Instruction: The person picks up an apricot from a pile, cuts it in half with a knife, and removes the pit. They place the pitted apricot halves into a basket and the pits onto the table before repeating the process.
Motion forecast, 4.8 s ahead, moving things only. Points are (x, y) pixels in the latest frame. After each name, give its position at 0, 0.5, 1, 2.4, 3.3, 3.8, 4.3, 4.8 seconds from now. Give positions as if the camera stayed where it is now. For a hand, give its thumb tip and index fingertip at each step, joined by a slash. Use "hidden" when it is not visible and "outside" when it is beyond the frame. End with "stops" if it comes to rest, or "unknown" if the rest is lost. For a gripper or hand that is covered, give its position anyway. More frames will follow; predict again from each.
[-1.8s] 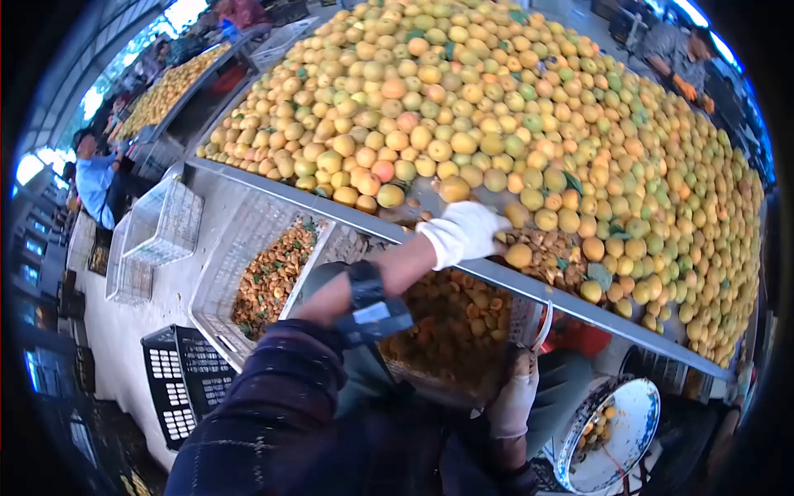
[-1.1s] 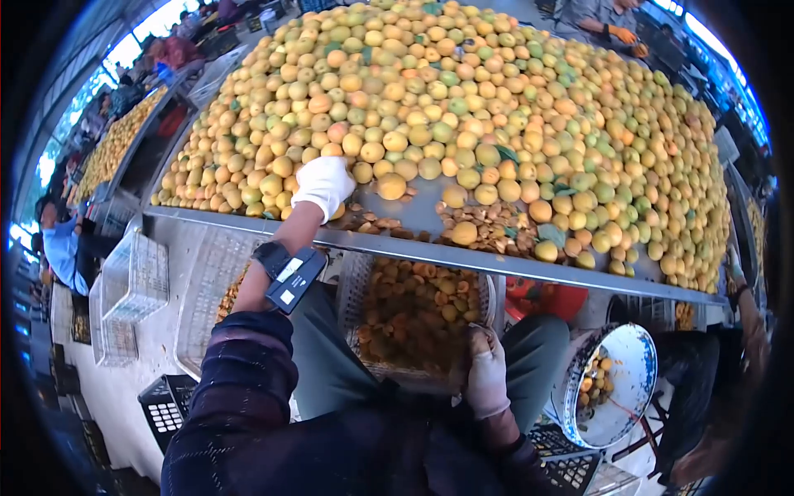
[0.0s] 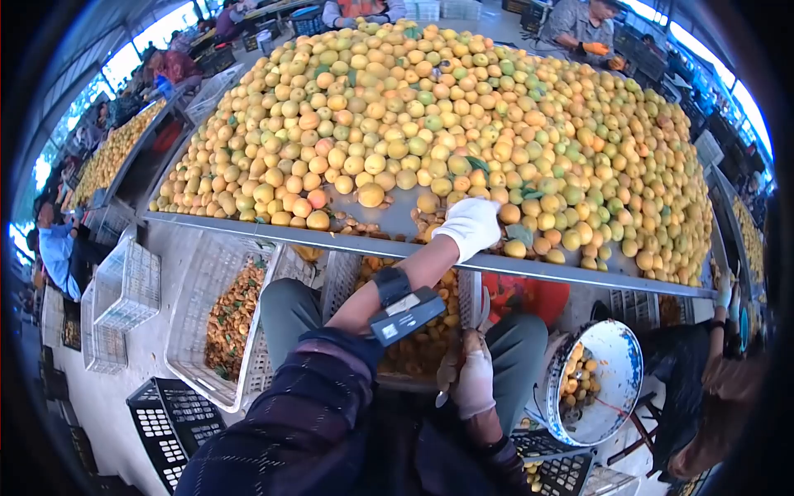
curved knife with red handle: (479, 330) (479, 317) (476, 312) (476, 339) (483, 313) (501, 309) (505, 265) (466, 306)
yellow apricot: hidden hidden hidden hidden (464, 227) (470, 215) (475, 250) (450, 268)
left hand: (494, 228)/(496, 214) (413, 188)/(409, 180) (414, 144)/(419, 127) (624, 405)/(636, 373) (410, 194)/(417, 175) (466, 220)/(470, 203) (456, 249)/(479, 240) (415, 266)/(458, 257)
right hand: (473, 330)/(458, 346) (472, 321)/(460, 326) (461, 321)/(453, 321) (483, 388)/(474, 386) (472, 315)/(462, 318) (494, 309)/(474, 312) (470, 270)/(488, 238) (452, 317)/(465, 294)

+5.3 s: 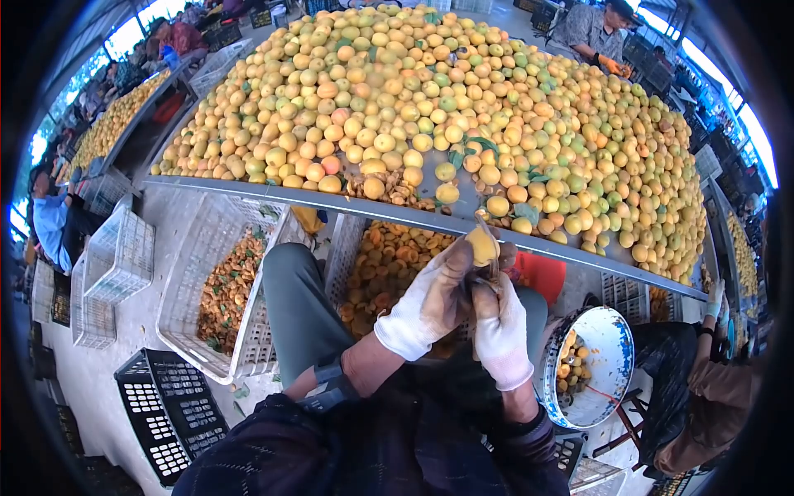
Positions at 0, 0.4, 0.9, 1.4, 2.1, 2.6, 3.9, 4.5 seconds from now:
curved knife with red handle: (491, 275) (493, 287) (489, 295) (488, 315) (552, 244) (537, 233) (465, 246) (476, 252)
yellow apricot: (481, 247) (483, 262) (476, 268) (459, 289) (469, 290) (453, 263) (429, 275) (438, 269)
left hand: (458, 244)/(494, 233) (478, 265)/(491, 253) (475, 280)/(486, 265) (450, 309)/(469, 285) (456, 268)/(478, 278) (446, 249)/(462, 245) (425, 269)/(438, 243) (425, 273)/(438, 237)
right hand: (479, 290)/(483, 273) (479, 301)/(476, 292) (472, 308)/(471, 295) (474, 329)/(480, 316) (547, 231)/(532, 219) (529, 208)/(507, 203) (435, 257)/(434, 258) (445, 260)/(442, 253)

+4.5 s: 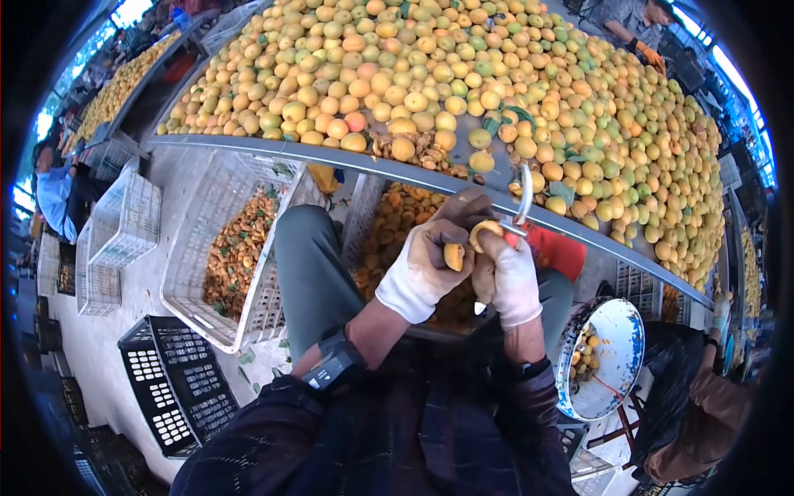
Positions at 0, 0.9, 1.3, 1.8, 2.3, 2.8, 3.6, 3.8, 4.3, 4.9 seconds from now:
curved knife with red handle: (515, 231) (528, 215) (594, 192) (575, 140) (548, 123) (489, 133) (554, 196) (534, 170) (555, 208) (507, 223)
yellow apricot: (471, 244) (482, 216) (492, 204) (483, 164) (471, 136) (462, 162) (442, 211) hidden hidden hidden
yellow apricot: (481, 161) (481, 161) (481, 161) (481, 161) (481, 161) (481, 161) (481, 161) (481, 161) (495, 144) (492, 183)
left hand: (460, 249)/(478, 210) (476, 213)/(487, 201) (479, 189)/(497, 189) (466, 153)/(483, 157) (460, 119)/(468, 128) (460, 105)/(467, 131) (442, 181)/(446, 209) (460, 278)/(450, 261) (497, 140)/(491, 135) (467, 167)/(501, 176)
right hand: (482, 236)/(477, 227) (505, 219)/(505, 192) (571, 152)/(562, 147) (556, 112)/(546, 123) (534, 104)/(526, 116) (464, 138)/(467, 122) (518, 197)/(517, 191) (508, 178)/(511, 158) (544, 209)/(542, 203) (497, 233)/(506, 217)

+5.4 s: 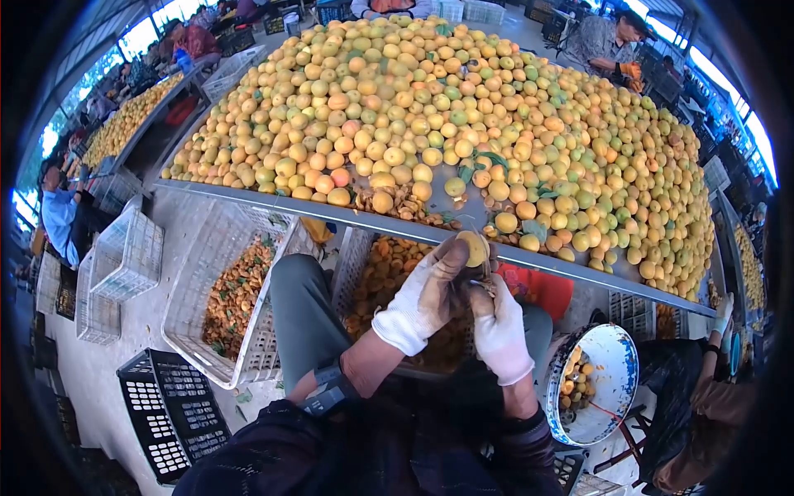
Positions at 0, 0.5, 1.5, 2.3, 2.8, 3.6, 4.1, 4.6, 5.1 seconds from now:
curved knife with red handle: (486, 280) (491, 290) (496, 310) (570, 257) (528, 248) (526, 250) (504, 235) (541, 210) (503, 269)
yellow apricot: (471, 249) (477, 262) (481, 279) (470, 298) (457, 295) (434, 261) (455, 268) (436, 234) (472, 274)
left hand: (452, 244)/(475, 236) (467, 259)/(487, 253) (480, 286)/(494, 266) (452, 270)/(484, 289) (447, 274)/(469, 287) (419, 244)/(439, 252) (440, 247)/(456, 257) (434, 238)/(443, 240) (429, 215)/(432, 199)
right hand: (476, 289)/(485, 271) (478, 298)/(480, 286) (483, 316)/(484, 302) (566, 252)/(555, 234) (533, 240)/(505, 237) (509, 216)/(490, 217) (474, 214)/(476, 204) (518, 193)/(505, 206) (474, 271)/(474, 268)

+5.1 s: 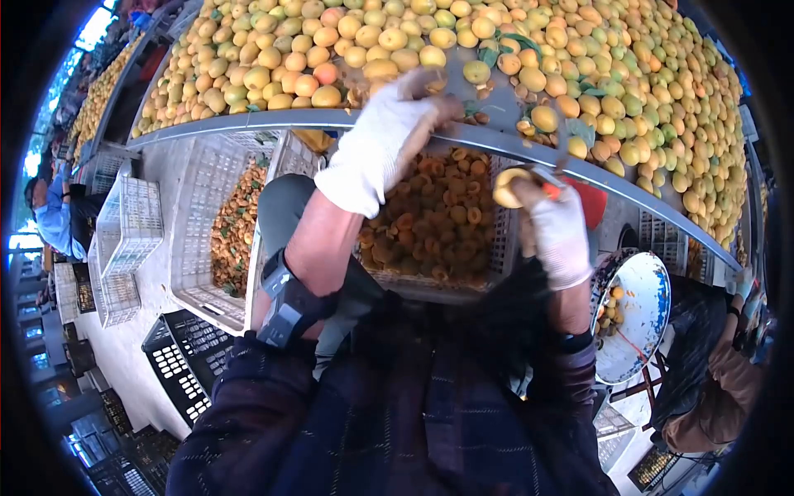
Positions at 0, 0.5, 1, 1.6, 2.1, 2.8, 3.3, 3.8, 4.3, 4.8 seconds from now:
curved knife with red handle: (552, 182) (541, 191) (538, 158) (541, 203) (532, 217) (541, 229) (541, 249) (659, 177) (587, 154) (602, 173)
orange-yellow apricot: (399, 97) (425, 101) (469, 110) (491, 152) (517, 186) (522, 205) (509, 230) (516, 218) (489, 194) (462, 171)
left hand: (451, 107)/(452, 85) (395, 102)/(375, 82) (454, 130)/(473, 90) (445, 131)/(501, 132) (492, 181)/(531, 170) (533, 225)/(532, 191) (507, 250)/(523, 214) (500, 185)/(527, 202) (486, 178)/(499, 164) (462, 172)/(467, 158)
right hand: (515, 184)/(513, 178) (509, 193)/(500, 184) (488, 155)/(504, 109) (527, 227)/(527, 202) (512, 233)/(514, 217) (511, 242)/(498, 240) (522, 265)/(520, 251) (646, 161)/(632, 127) (610, 137)/(566, 110) (578, 127)/(551, 130)

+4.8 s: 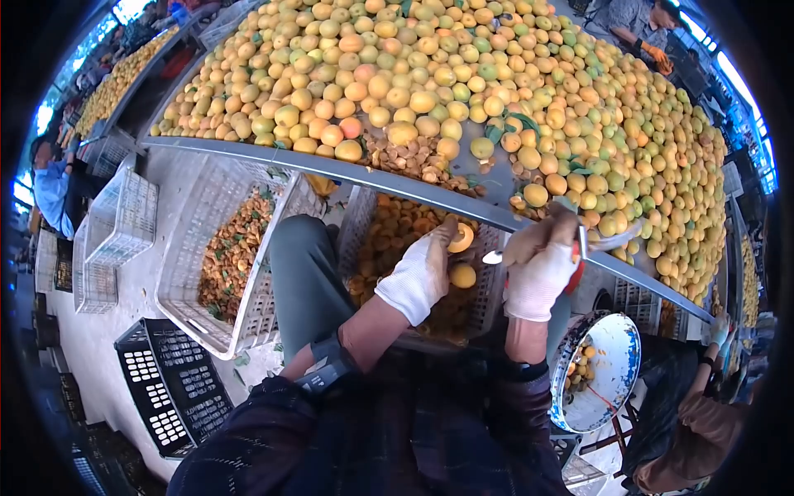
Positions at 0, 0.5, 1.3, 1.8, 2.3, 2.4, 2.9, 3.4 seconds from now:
curved knife with red handle: (577, 247) (587, 222) (574, 173) (541, 228) (547, 214) (559, 222) (531, 278) (531, 283)
orange-yellow apricot: (459, 237) (493, 234) (539, 164) hidden hidden hidden hidden hidden
large yellow apricot: (402, 134) (402, 134) (402, 134) (409, 115) (500, 211) (503, 220) (517, 239) (519, 251)
left hand: (460, 238)/(464, 225) (487, 214)/(491, 215) (451, 150)/(456, 127) (410, 137)/(403, 105) (504, 234)/(500, 177) (503, 232)/(511, 190) (498, 226)/(515, 222) (500, 247)/(513, 233)
right hand: (562, 210)/(540, 210) (568, 185)/(553, 190) (541, 167)/(540, 168) (508, 225)/(510, 206) (525, 204)/(520, 223) (533, 217)/(525, 228) (516, 292)/(521, 277) (519, 287)/(513, 276)

